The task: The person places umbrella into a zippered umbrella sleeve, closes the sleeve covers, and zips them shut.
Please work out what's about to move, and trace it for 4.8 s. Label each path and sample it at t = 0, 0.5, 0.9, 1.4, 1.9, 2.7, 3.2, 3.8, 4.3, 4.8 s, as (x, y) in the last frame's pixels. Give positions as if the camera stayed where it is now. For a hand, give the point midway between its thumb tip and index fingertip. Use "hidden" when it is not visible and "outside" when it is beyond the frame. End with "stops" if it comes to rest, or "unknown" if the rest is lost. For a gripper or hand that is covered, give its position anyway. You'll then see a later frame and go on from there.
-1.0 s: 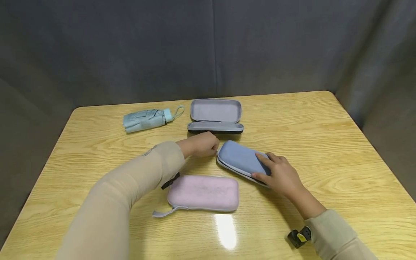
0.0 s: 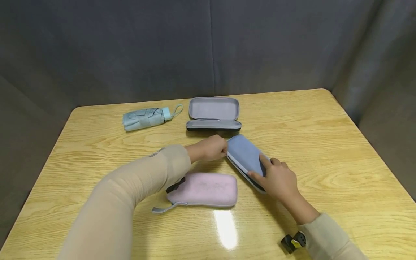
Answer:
blue zippered umbrella case: (250, 162) (251, 163) (251, 162) (249, 163) (251, 159) (249, 156) (246, 151) (246, 150) stops
left hand: (222, 151) (226, 145) (229, 145) (228, 151) (234, 146) (225, 156) (223, 149) (215, 147) (213, 146) (214, 153)
right hand: (253, 163) (256, 174) (253, 176) (248, 178) (256, 172) (246, 164) (241, 155) (242, 150) (244, 146) (243, 145)

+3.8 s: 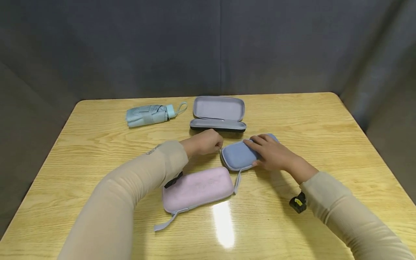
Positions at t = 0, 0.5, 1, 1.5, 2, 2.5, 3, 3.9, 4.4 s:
blue zippered umbrella case: (250, 152) (251, 150) (252, 149) (251, 149) (251, 148) (256, 149) (270, 151) (281, 153) (281, 153)
left hand: (219, 147) (217, 146) (217, 154) (225, 163) (227, 164) (212, 159) (199, 147) (169, 125) (161, 118)
right hand: (246, 151) (248, 148) (248, 146) (248, 147) (248, 147) (255, 147) (268, 148) (264, 135) (250, 120)

